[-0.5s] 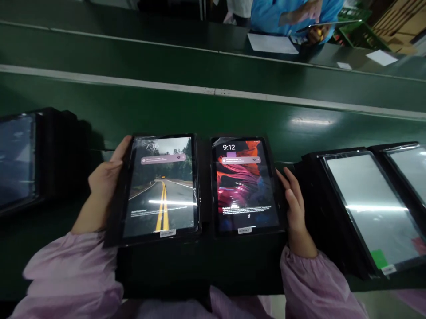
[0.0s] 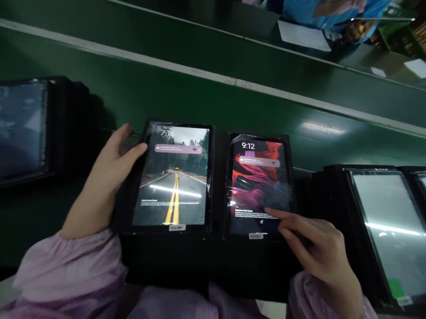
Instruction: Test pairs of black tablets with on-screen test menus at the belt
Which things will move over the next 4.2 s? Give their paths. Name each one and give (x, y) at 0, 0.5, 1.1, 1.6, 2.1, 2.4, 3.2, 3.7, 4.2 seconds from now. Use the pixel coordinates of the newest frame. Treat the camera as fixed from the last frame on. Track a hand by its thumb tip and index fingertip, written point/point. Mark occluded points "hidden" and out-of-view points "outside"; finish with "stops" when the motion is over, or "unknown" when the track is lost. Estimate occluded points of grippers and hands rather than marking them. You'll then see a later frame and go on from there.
left hand: (150, 141)/(129, 120) (130, 136)/(139, 131) (151, 207)/(135, 146) (168, 197)/(131, 143) (161, 216)/(147, 155) (163, 229)/(151, 163) (169, 219)/(152, 156) (166, 213)/(155, 160) (161, 211)/(151, 161)
right hand: (283, 224)/(282, 238) (293, 196)/(286, 207) (272, 236)/(269, 247) (297, 240)/(279, 233) (288, 244)/(273, 250) (279, 234)/(269, 245) (274, 266)/(258, 252) (283, 248)/(264, 241) (271, 246)/(268, 267)

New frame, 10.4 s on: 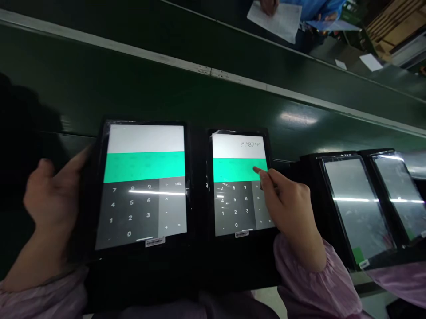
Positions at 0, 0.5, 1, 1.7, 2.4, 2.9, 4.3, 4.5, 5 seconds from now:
right hand: (262, 173)/(254, 188) (170, 185)/(166, 171) (162, 173)/(161, 166) (138, 186)/(135, 178) (157, 174)/(158, 163) (233, 153)/(231, 171) (226, 167)/(231, 187) (247, 155)/(247, 176) (243, 148)/(242, 163)

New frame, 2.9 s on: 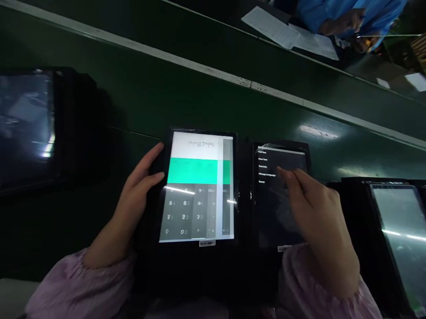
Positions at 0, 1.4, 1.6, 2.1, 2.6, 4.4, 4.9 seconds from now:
black tray with two tablets: (20, 128) (20, 128) (20, 128) (20, 128) (20, 128) outside outside
left hand: (166, 171)/(165, 144) (169, 150)/(172, 127) (173, 154)/(171, 126) (173, 147)/(173, 126) (176, 138)/(175, 127) (6, 192)/(24, 179) unknown
right hand: (289, 172)/(280, 188) (283, 185)/(280, 204) (308, 177)/(300, 197) (299, 169)/(292, 182) (306, 181)/(288, 189) unknown

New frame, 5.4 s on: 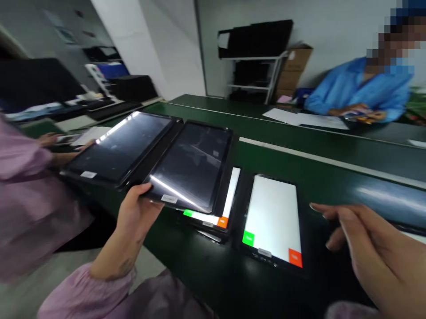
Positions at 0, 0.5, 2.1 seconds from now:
black tray with two tablets: (154, 158) (257, 210) (254, 211)
left hand: (153, 182)/(154, 168) (265, 247)/(261, 244) (192, 185)/(199, 186)
right hand: (345, 213)/(322, 217) (320, 209)/(325, 221) (310, 214)/(318, 221)

